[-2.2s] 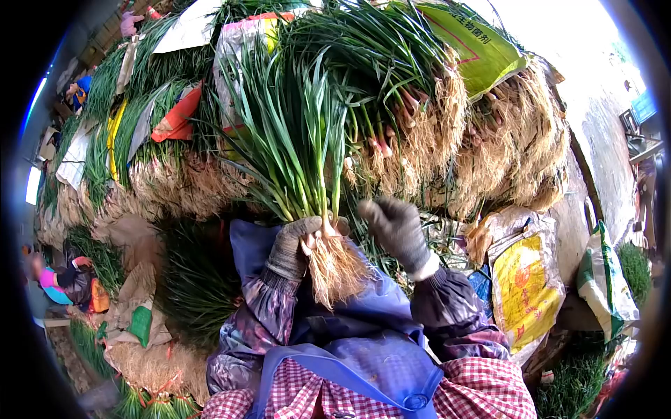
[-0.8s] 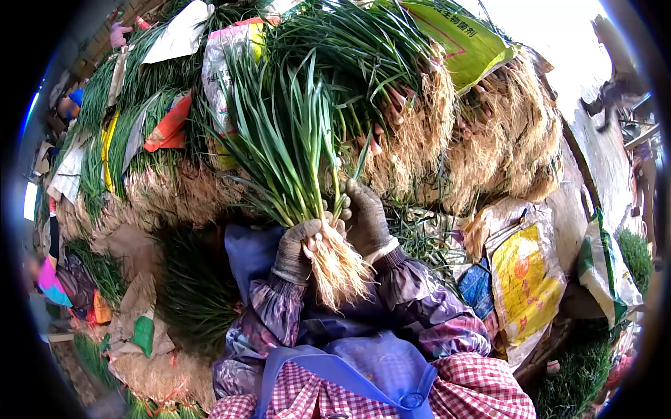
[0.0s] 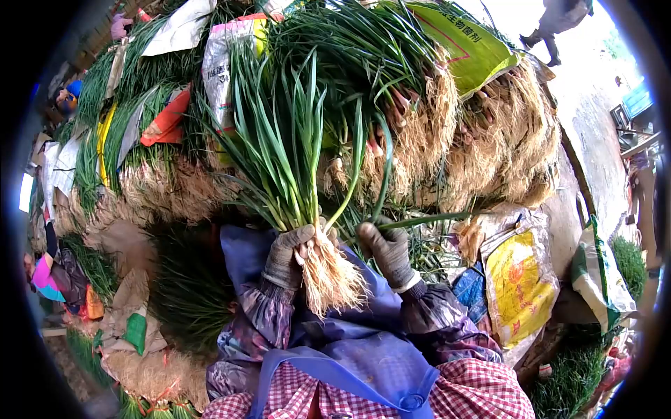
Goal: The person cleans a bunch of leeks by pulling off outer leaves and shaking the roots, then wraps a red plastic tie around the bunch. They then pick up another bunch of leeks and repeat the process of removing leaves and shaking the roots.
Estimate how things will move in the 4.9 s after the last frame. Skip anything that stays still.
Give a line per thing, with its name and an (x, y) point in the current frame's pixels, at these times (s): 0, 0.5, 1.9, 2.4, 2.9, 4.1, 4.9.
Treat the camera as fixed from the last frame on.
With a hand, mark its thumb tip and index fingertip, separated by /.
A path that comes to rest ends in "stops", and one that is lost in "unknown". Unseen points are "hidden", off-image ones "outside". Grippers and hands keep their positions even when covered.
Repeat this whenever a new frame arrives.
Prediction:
bunch of green leeks: (294, 183) (271, 184) (285, 207) (287, 210) (278, 216) (295, 216) (275, 217)
left hand: (310, 229)/(323, 226) (263, 242)/(304, 226) (322, 252)/(340, 251) (327, 257)/(339, 253) (290, 262)/(319, 255) (296, 261)/(322, 246) (297, 273)/(318, 266)
right hand: (365, 228)/(359, 229) (379, 157)/(391, 159) (354, 181)/(336, 183) (341, 190)/(336, 184) (392, 253)/(391, 248) (343, 206)/(318, 209) (307, 311)/(292, 279)

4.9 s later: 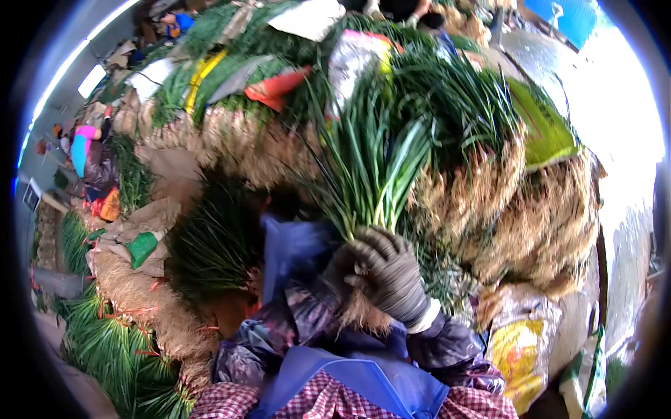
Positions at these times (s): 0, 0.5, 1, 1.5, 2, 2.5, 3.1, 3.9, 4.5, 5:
bunch of green leeks: (372, 189) (364, 202) (338, 234) (176, 162) (169, 211) (214, 255) (214, 258) (223, 256) (219, 249) (225, 256)
left hand: (365, 242)/(383, 244) (383, 252)/(399, 264) (339, 271)/(386, 252) (215, 184)/(247, 173) (199, 196)/(208, 201) (226, 273)/(238, 282) (230, 277)/(223, 285) (246, 259)/(222, 281) (241, 261)/(220, 281) (223, 304)/(214, 301)
right hand: (359, 276)/(364, 241) (380, 287)/(399, 252) (418, 287)/(406, 283) (326, 253)/(344, 169) (205, 197)/(205, 184) (247, 280)/(245, 264) (247, 282)/(242, 258) (270, 295)/(273, 295) (261, 280)/(261, 283) (266, 211)/(263, 208)

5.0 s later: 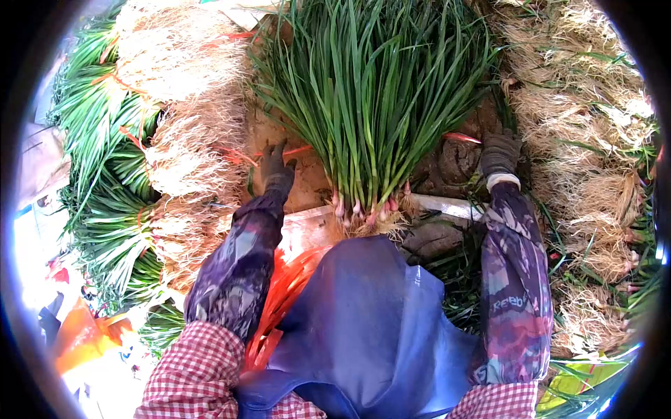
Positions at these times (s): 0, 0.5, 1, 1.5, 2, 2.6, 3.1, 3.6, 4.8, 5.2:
bunch of green leeks: (369, 120) (369, 120) (393, 115) (436, 110) (438, 112) (439, 112) (432, 114) (433, 103) (430, 114) (432, 115)
red plastic tie: (456, 137) (441, 155) (342, 188) (457, 154) (468, 154) (455, 162) (469, 160) (433, 120) (456, 140) (461, 151)
left hand: (291, 158)/(284, 140) (296, 170)/(295, 169) (370, 150)/(372, 148) (426, 167)/(421, 162) (437, 181)/(441, 177) (465, 162)/(458, 167) (461, 183)/(461, 183) (459, 187)/(459, 181) (460, 153)/(456, 158) (460, 156)/(458, 161)
right hand: (486, 145)/(486, 134) (464, 163)/(463, 165) (395, 166)/(399, 161) (426, 185)/(435, 172) (469, 161)/(465, 163) (406, 213)/(410, 205) (466, 216)/(472, 205) (453, 138)/(456, 131) (462, 170)/(470, 157) (478, 141)/(478, 137)

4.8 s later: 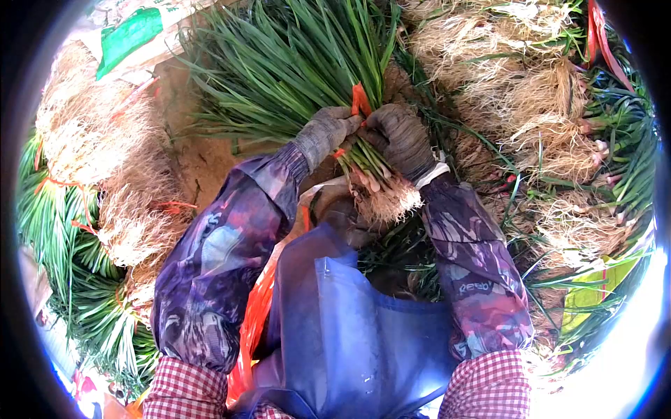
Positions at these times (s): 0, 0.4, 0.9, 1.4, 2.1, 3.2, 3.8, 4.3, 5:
bunch of green leeks: (320, 94) (324, 94) (321, 96) (322, 94) (324, 96) (314, 109) (289, 142) (293, 145) (311, 131)
red plastic tie: (360, 107) (370, 116) (362, 123) (353, 117) (354, 118) (368, 174) (285, 146) (297, 150) (339, 117)
left hand: (362, 118)/(362, 125) (363, 121)/(364, 126) (361, 122)/(362, 130) (355, 123)/(355, 122) (352, 113)/(358, 116) (363, 146)/(366, 147) (298, 125)/(307, 138) (308, 126)/(323, 139) (356, 98)/(360, 114)
right hand: (368, 134)/(371, 118) (373, 99)/(375, 95) (374, 137)/(373, 126) (363, 124)/(363, 109) (369, 119)/(365, 123) (336, 87)/(361, 71) (485, 77)/(474, 58) (391, 89)/(377, 79) (469, 107)/(449, 90)

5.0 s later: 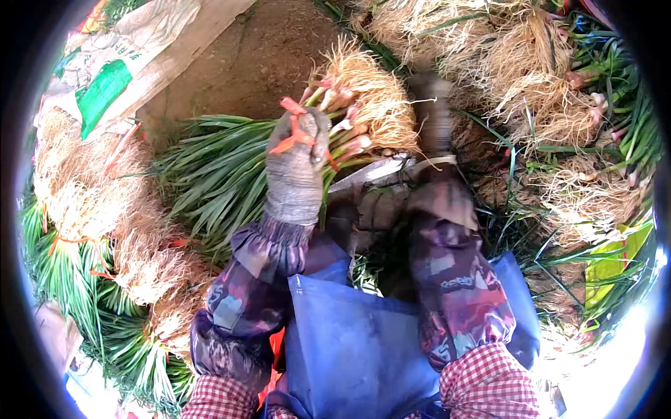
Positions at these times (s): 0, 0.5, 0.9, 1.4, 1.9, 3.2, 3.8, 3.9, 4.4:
bunch of green leeks: (278, 152) (278, 150) (279, 150) (270, 151) (272, 153) (269, 109) (272, 114) (275, 112) (279, 114)
red plastic tie: (297, 134) (333, 138) (339, 138) (346, 169) (314, 111) (313, 96) (333, 143) (335, 135) (327, 154)
left hand: (308, 110)/(318, 124) (332, 125)/(342, 129) (337, 143)/(349, 140) (340, 179)/(341, 173) (334, 161)/(297, 121) (321, 105)/(322, 82) (334, 123)/(332, 109) (325, 135)/(325, 119) (330, 135)/(340, 110)
right hand: (444, 86)/(421, 71) (397, 97)/(394, 71) (355, 117)/(330, 86) (341, 161)/(318, 150) (313, 96)/(309, 99) (317, 98)/(305, 104) (397, 83)/(379, 81) (408, 55)/(390, 55) (328, 175)/(315, 179)

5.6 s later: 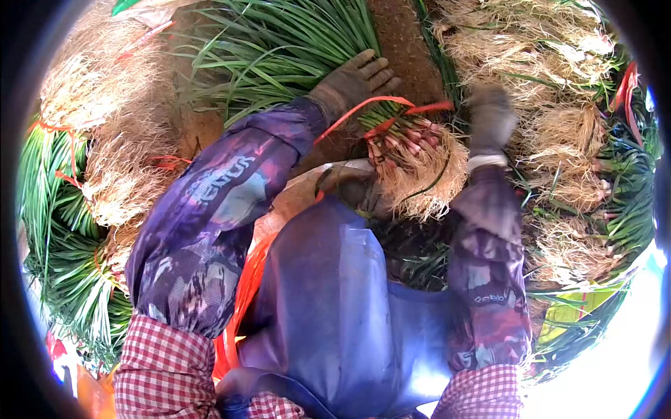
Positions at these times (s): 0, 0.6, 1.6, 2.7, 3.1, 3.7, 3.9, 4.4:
bunch of green leeks: (330, 73) (334, 68) (339, 70) (341, 69) (341, 68) (342, 65) (346, 65) (357, 64)
left hand: (369, 101)/(397, 80) (362, 104)/(398, 77) (358, 125)/(399, 75) unknown
right hand: (481, 90)/(479, 89) (431, 108)/(439, 103) (455, 153)/(451, 145) (447, 193)/(459, 186) (443, 247)/(450, 234) (408, 234)/(414, 230) (407, 226)/(405, 221) (404, 245)/(406, 242)

